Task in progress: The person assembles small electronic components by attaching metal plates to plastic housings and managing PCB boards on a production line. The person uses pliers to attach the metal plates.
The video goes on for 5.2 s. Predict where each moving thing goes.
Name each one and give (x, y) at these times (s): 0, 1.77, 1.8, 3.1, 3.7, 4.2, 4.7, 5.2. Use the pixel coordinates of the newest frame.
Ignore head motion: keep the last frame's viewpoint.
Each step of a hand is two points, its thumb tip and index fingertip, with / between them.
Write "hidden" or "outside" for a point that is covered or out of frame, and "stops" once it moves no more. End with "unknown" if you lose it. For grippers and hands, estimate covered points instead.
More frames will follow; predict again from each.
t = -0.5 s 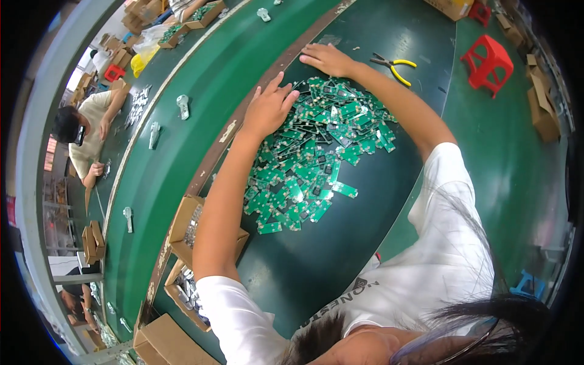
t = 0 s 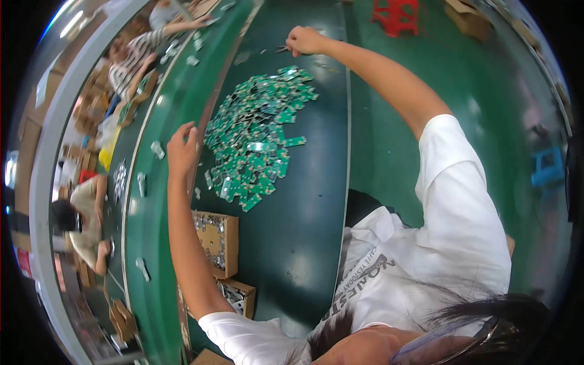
yellow-handled pliers: (290, 47) (293, 61) stops
left hand: (194, 129)/(192, 122) (327, 39)/(319, 34) stops
right hand: (285, 45)/(288, 49) outside outside outside outside outside outside outside

